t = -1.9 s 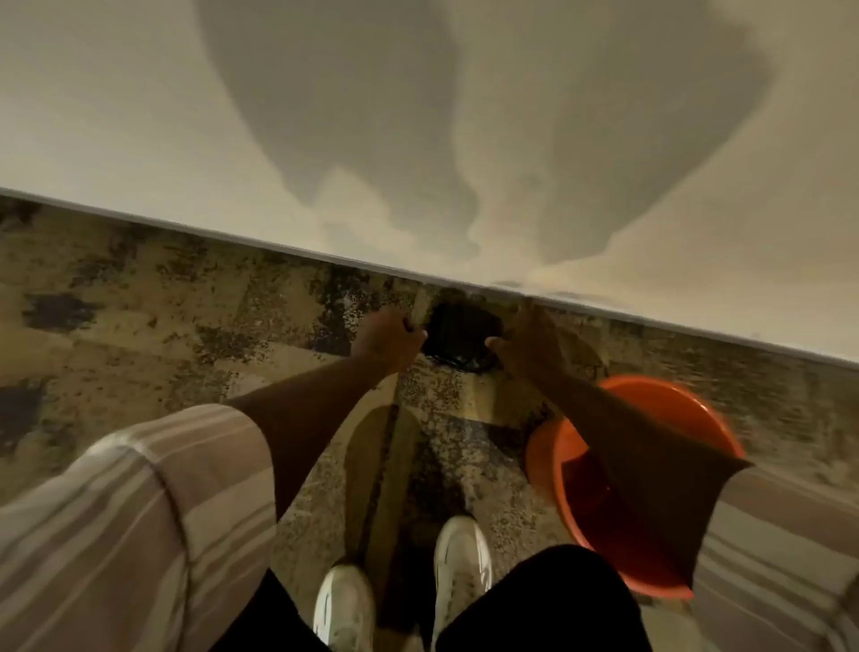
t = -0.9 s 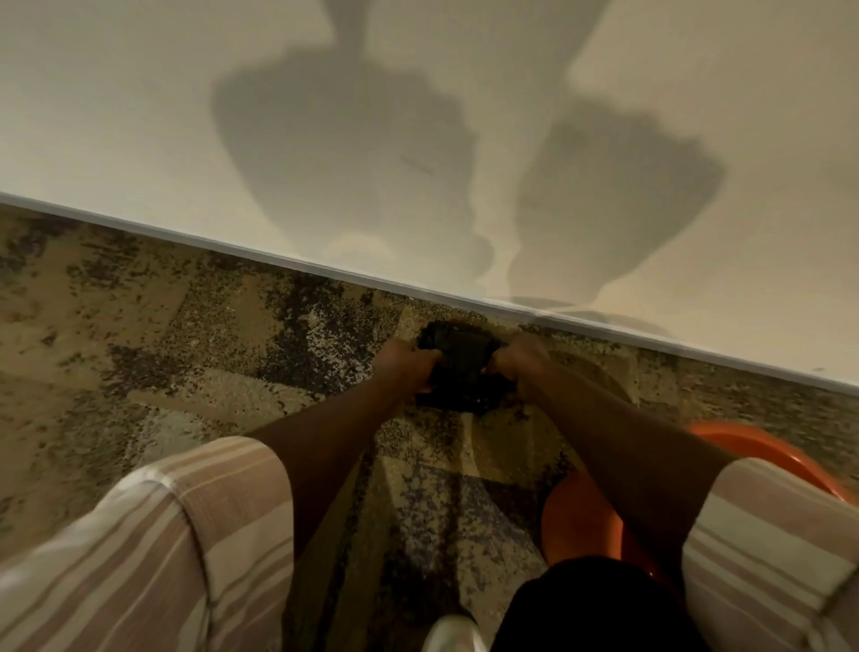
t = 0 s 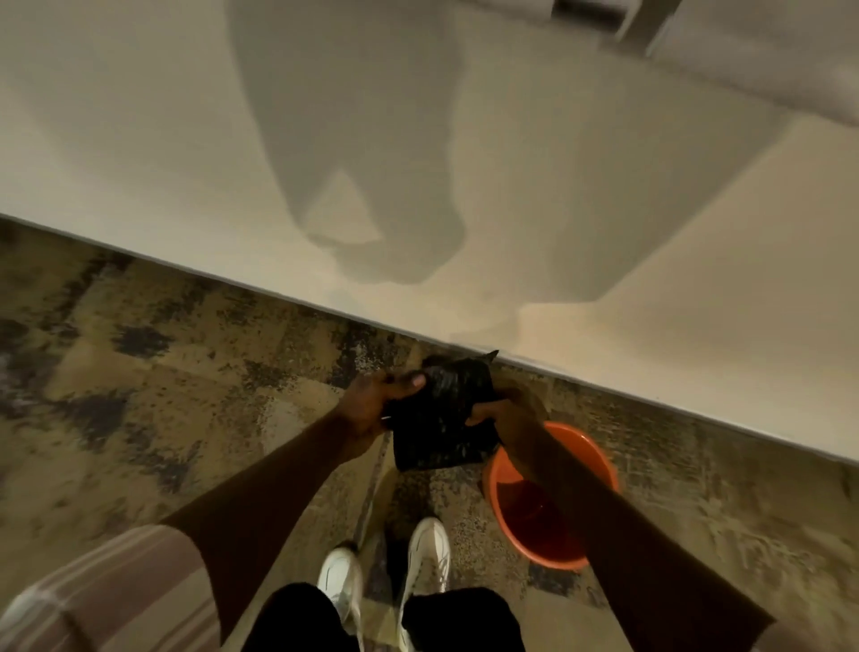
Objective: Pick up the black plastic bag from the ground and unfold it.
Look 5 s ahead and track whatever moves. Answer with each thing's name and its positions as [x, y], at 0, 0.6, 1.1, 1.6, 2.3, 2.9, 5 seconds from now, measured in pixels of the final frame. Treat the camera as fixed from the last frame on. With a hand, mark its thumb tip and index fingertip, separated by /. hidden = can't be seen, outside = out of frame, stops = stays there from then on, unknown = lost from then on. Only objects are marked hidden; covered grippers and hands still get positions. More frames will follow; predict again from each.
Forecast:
black plastic bag: [442, 413] [459, 475] [588, 628] outside outside outside outside
left hand: [423, 385]/[426, 383] [401, 488]/[395, 456] [342, 490]/[434, 522] [507, 587]/[500, 511] outside/[575, 574] outside [245, 367]/[299, 489]
right hand: [465, 419]/[464, 422] [470, 460]/[479, 428] [599, 635]/[635, 629] unknown

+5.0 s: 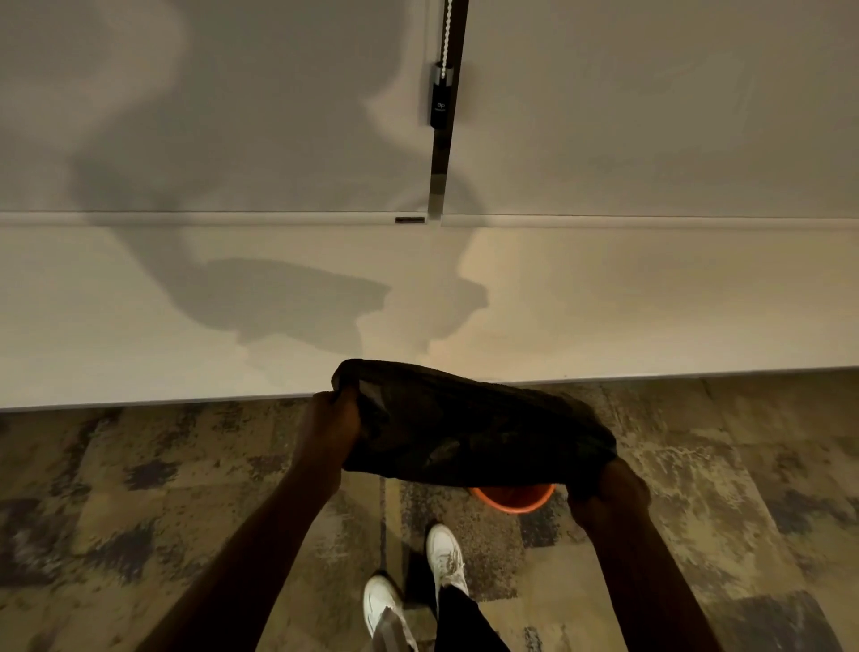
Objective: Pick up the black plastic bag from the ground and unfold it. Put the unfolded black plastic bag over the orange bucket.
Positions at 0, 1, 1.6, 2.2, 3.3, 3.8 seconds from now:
black plastic bag: [470, 429] [546, 480] [593, 518] [586, 522] [634, 467] [579, 518]
left hand: [347, 374]/[368, 397] [449, 422]/[441, 454] [573, 451]/[558, 467] [462, 496]/[465, 508] [508, 430]/[515, 433] [478, 541]/[463, 541]
right hand: [560, 446]/[569, 424] [663, 473]/[657, 484] [598, 495]/[599, 428] [651, 409]/[644, 412] [714, 427]/[709, 403] [673, 486]/[676, 496]

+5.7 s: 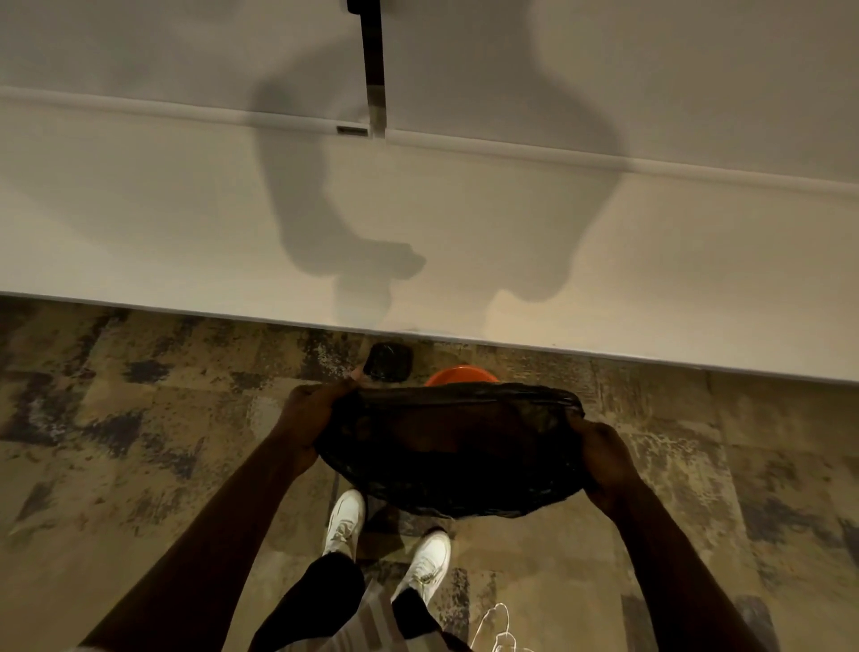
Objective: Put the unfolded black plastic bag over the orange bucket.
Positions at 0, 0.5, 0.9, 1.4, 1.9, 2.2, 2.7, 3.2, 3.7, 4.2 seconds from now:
black plastic bag: [454, 448] [438, 458] [428, 437] [432, 410] [463, 416] [463, 421] [456, 434] [459, 421] [460, 426] [456, 433]
left hand: [359, 373]/[362, 393] [362, 397]/[360, 388] [369, 415]/[361, 400] [369, 338]/[371, 357] [409, 362]/[413, 363] [414, 381]/[418, 390] [411, 401]/[414, 407] [409, 385]/[406, 386] [410, 398]/[409, 404] [407, 402]/[408, 413]
right hand: [563, 412]/[546, 431] [545, 450]/[539, 442] unknown

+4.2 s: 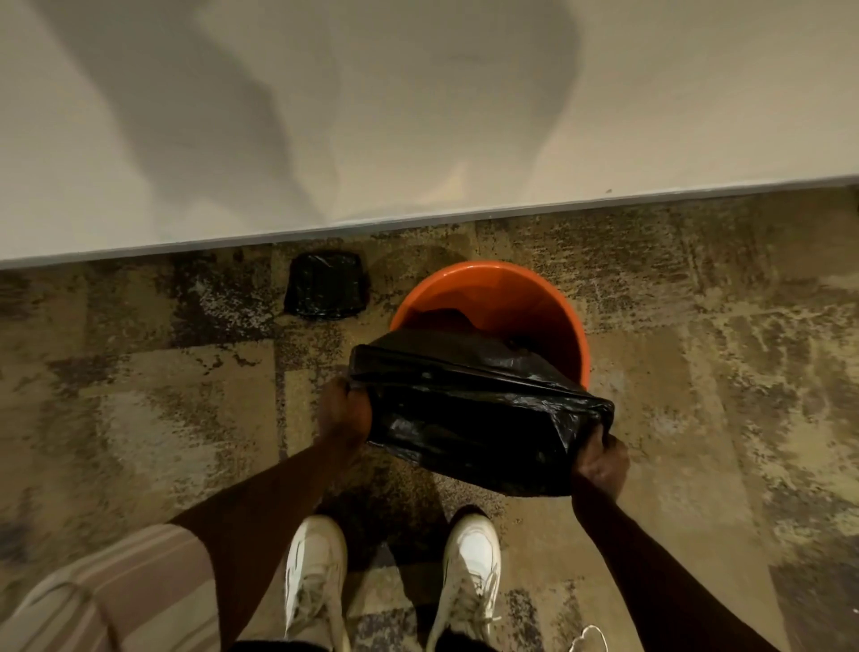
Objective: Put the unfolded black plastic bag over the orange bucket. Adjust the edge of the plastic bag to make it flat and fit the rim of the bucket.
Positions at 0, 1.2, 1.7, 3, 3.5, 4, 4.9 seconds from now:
black plastic bag: [479, 410] [483, 375] [487, 368] [485, 366] [486, 371] [485, 361] [488, 361]
left hand: [361, 374]/[370, 392] [393, 293]/[390, 297] [428, 273]/[417, 274] [386, 269]/[383, 314] [426, 324]/[407, 340] [420, 335]/[385, 335] [415, 344]/[389, 375]
right hand: [594, 423]/[579, 443] [580, 323]/[589, 322] [565, 300]/[559, 293] [570, 279]/[564, 306] [570, 332]/[571, 354] [552, 352]/[566, 359] [567, 377]/[570, 384]

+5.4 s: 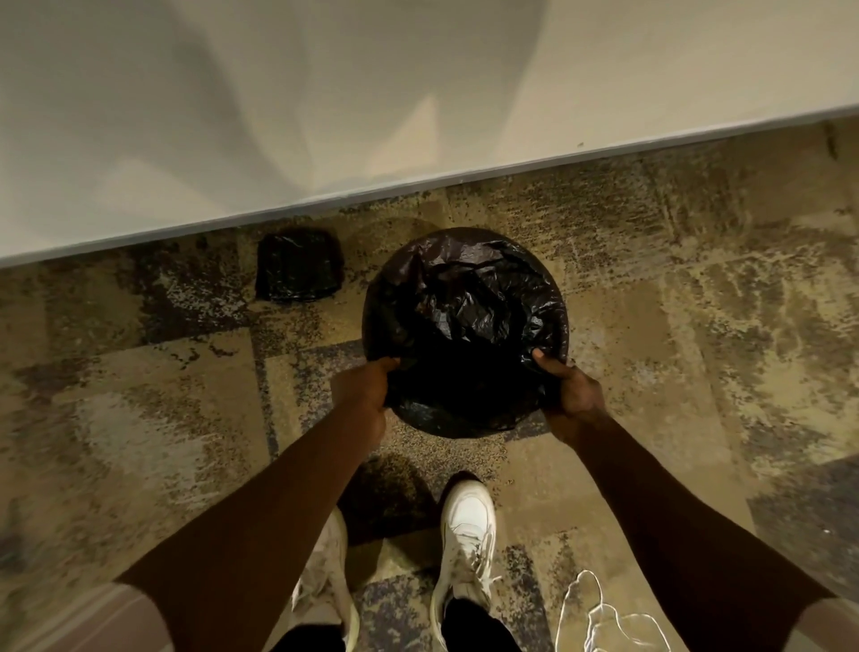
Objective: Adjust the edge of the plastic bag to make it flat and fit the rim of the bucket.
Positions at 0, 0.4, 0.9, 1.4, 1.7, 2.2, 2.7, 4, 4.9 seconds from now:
left hand: [401, 364]/[390, 372] [379, 339]/[383, 391] [416, 390]/[410, 403] [423, 397]/[415, 388] [394, 355]/[372, 376] [387, 364]/[384, 356] [385, 344]/[381, 342] [464, 374]/[425, 316] [402, 347]/[387, 319]
right hand: [528, 357]/[531, 355] [543, 373]/[538, 380] [501, 389]/[498, 395] [489, 399]/[488, 381] [544, 364]/[540, 376] [536, 338]/[528, 335] [557, 287]/[566, 296] [502, 350]/[477, 307] [549, 317]/[568, 288]

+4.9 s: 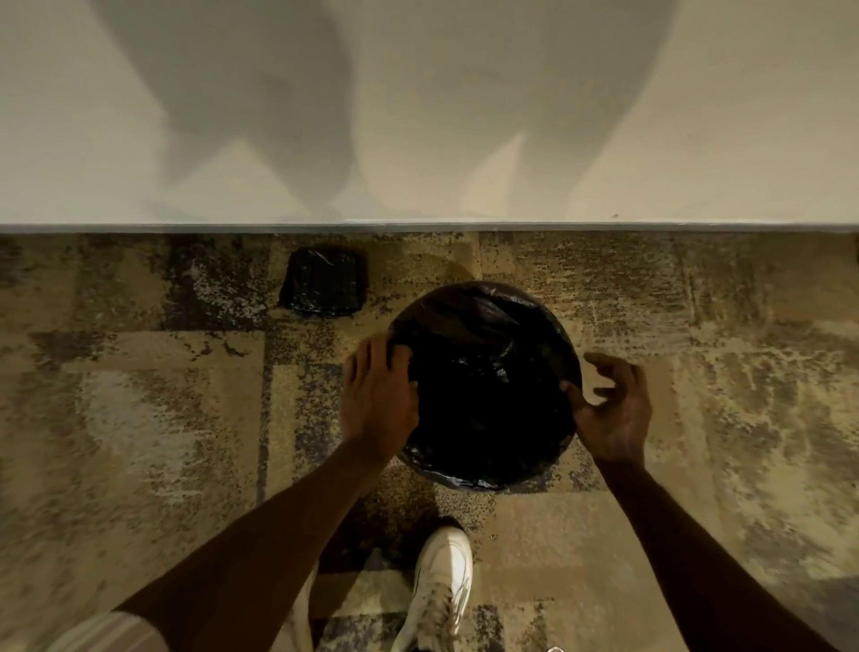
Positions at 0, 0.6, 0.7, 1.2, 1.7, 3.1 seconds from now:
black plastic bag: [483, 386] [480, 385] [481, 384] [472, 301] [459, 258] [455, 245]
orange bucket: [483, 386] [480, 385] [480, 384] [471, 301] [459, 258] [455, 245]
left hand: [414, 387]/[405, 356] [400, 369]/[382, 363] [398, 368]/[381, 361] [387, 291]/[370, 287] [383, 255]/[367, 256] [359, 251]/[326, 207]
right hand: [564, 384]/[587, 359] [571, 405]/[576, 397] [572, 403]/[575, 396] [567, 307]/[576, 297] [549, 256]/[556, 249] [519, 252]/[559, 224]

